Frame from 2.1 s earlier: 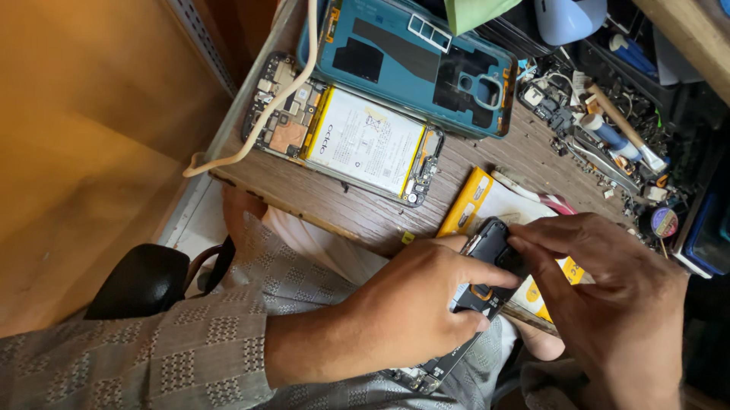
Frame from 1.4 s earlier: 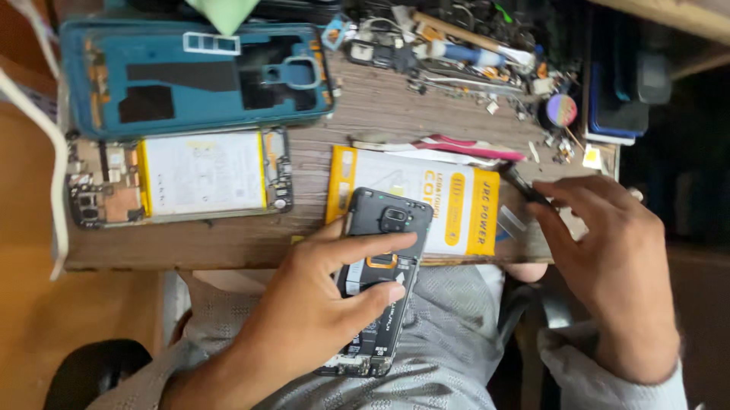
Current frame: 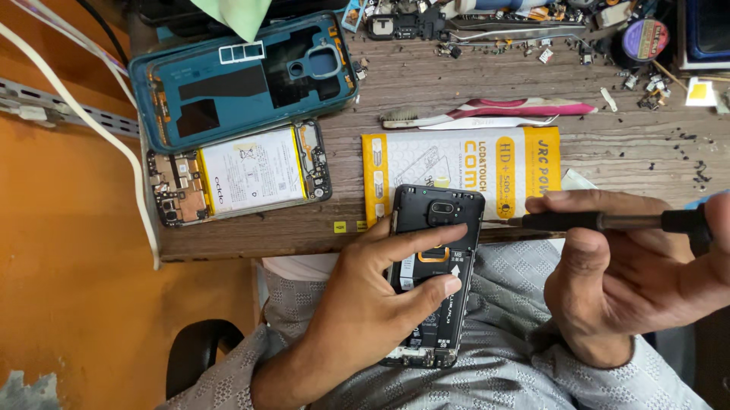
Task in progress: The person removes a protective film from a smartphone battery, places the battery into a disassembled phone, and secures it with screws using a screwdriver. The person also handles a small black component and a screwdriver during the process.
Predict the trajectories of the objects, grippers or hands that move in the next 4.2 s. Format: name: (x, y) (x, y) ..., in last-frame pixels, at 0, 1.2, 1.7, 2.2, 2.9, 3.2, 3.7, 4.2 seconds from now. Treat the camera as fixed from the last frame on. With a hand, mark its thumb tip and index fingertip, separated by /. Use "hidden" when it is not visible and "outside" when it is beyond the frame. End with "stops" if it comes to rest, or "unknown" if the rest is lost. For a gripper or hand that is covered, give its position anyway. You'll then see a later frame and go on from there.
black disassembled smartphone: (431, 277) (416, 212) hidden hidden (436, 269) stops
black precision screwdriver: (605, 221) hidden hidden hidden (577, 195) (572, 199) (592, 192) (580, 193)
left hand: (456, 289)/(462, 232) (455, 227)/(458, 180) unknown
right hand: (579, 227)/(704, 218) (478, 213)/(515, 117) unknown

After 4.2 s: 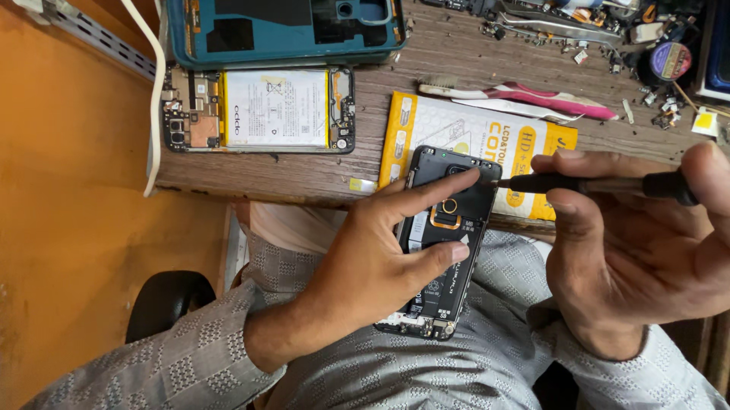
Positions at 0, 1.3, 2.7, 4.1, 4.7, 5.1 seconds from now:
black precision screwdriver: (599, 184) (582, 180) (616, 221) (568, 235) (575, 232) (570, 238)
right hand: (540, 202)/(667, 171) (542, 185)/(677, 142) (570, 231)/(722, 215) (536, 242)/(660, 213) (550, 225)/(681, 209) (541, 237)/(669, 215)

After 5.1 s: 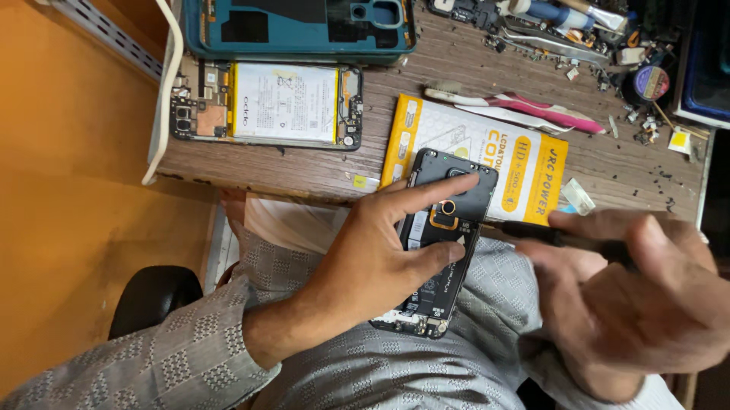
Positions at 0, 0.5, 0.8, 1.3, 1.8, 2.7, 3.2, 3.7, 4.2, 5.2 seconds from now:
black precision screwdriver: (565, 239) (568, 234) (614, 201) (595, 196) (584, 186) (572, 168) (555, 169) (555, 150) (541, 148) (545, 168)
right hand: (536, 239)/(658, 217) (545, 236)/(667, 224) (560, 215)/(695, 196) (559, 204)/(679, 184) (558, 200)/(664, 167) (529, 185)/(655, 151) (526, 182)/(654, 138) (523, 173)/(665, 142) (513, 170)/(631, 117) (499, 170)/(651, 135)

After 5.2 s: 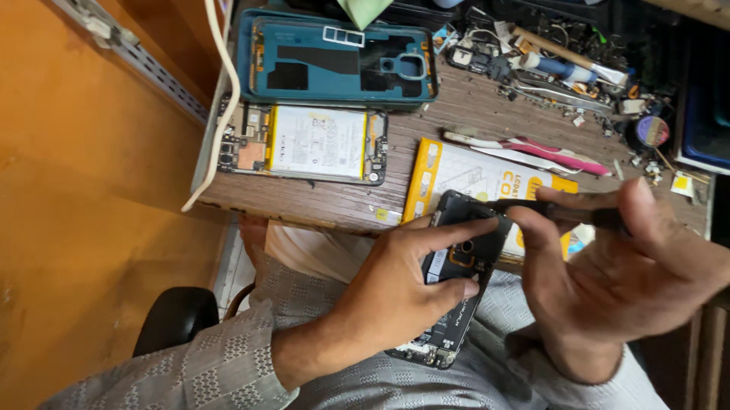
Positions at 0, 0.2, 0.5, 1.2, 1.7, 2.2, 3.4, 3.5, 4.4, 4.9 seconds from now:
black precision screwdriver: (559, 212) (550, 214) (559, 177) (572, 120) (637, 174) (591, 215) (553, 226) (512, 234) (503, 226) (592, 202)
left hand: (475, 291)/(494, 223) (476, 290)/(495, 221) (472, 290)/(493, 222) (479, 300)/(509, 226) (475, 294)/(433, 156) (470, 293)/(448, 172) (478, 286)/(454, 169) (480, 285)/(457, 169) (486, 274)/(461, 165) (481, 278)/(456, 164)
right hand: (515, 210)/(656, 188) (510, 217)/(632, 206) (608, 201)/(676, 182) (548, 115)/(554, 104) (603, 174)/(613, 169) (563, 204)/(571, 196) (505, 229)/(517, 210) (477, 239)/(482, 220) (495, 234)/(467, 207) (590, 201)/(596, 171)

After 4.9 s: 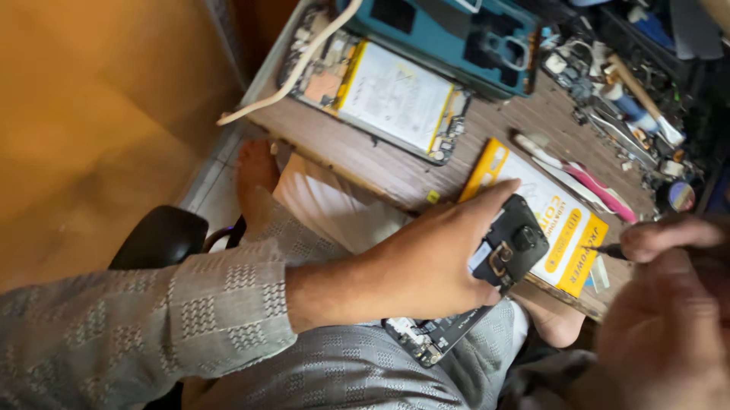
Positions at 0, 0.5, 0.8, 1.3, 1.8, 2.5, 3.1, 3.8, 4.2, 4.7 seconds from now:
black disassembled smartphone: (470, 282) (459, 283) (456, 282) (459, 282) (461, 282) (465, 280) (461, 280) (456, 280) (447, 283) (444, 285)
black precision screwdriver: (639, 253) (584, 291) (582, 288) (585, 286) (588, 286) (557, 259) (584, 278) (542, 264) (536, 266) (522, 263)
left hand: (497, 292)/(511, 174) (481, 299)/(503, 180) (479, 299)/(502, 181) (482, 298)/(504, 180) (482, 297)/(507, 182) (489, 299)/(510, 180) (483, 301)/(505, 182) (479, 301)/(500, 185) (471, 302)/(491, 184) (465, 298)/(489, 182)
right hand: (635, 251)/(656, 225) (584, 279)/(674, 288) (581, 279)/(690, 296) (577, 268)/(690, 278) (568, 261)/(681, 268) (536, 267)/(655, 258) (514, 266)/(635, 250) (499, 260)/(603, 225) (513, 248)/(595, 232) (496, 260)/(591, 234)

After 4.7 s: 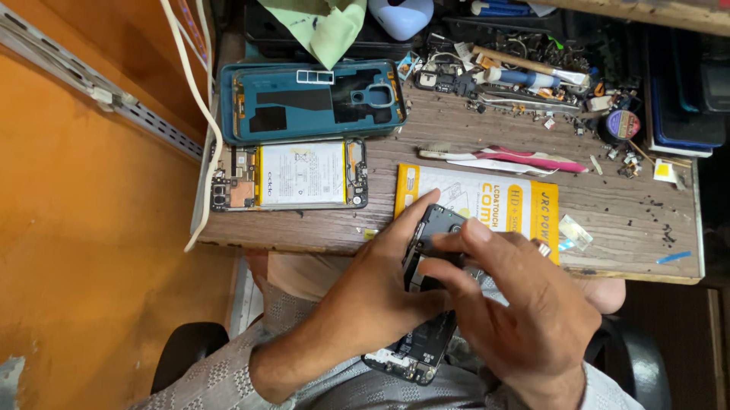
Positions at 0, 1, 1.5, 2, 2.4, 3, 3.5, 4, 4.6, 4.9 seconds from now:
black disassembled smartphone: (427, 296) (431, 295) (433, 294) (431, 293) (432, 293) (435, 291) (443, 285) stops
black precision screwdriver: (451, 257) (553, 127) (546, 118) (542, 124) (541, 118) (534, 181) (502, 199) (498, 196) (493, 205) (496, 184)
left hand: (451, 301)/(430, 188) (453, 304)/(433, 190) (453, 306)/(434, 189) (450, 305)/(432, 191) (452, 306)/(432, 192) (457, 300)/(435, 189) (464, 292)/(442, 183) stops
right hand: (443, 261)/(479, 213) (517, 122)/(525, 110) (544, 127)/(530, 118) (543, 126)/(534, 120) (535, 135)/(546, 115) (516, 194)/(506, 184) (469, 202)/(462, 190) (463, 202)/(457, 187) (499, 206)/(466, 192) (461, 200)/(458, 185)

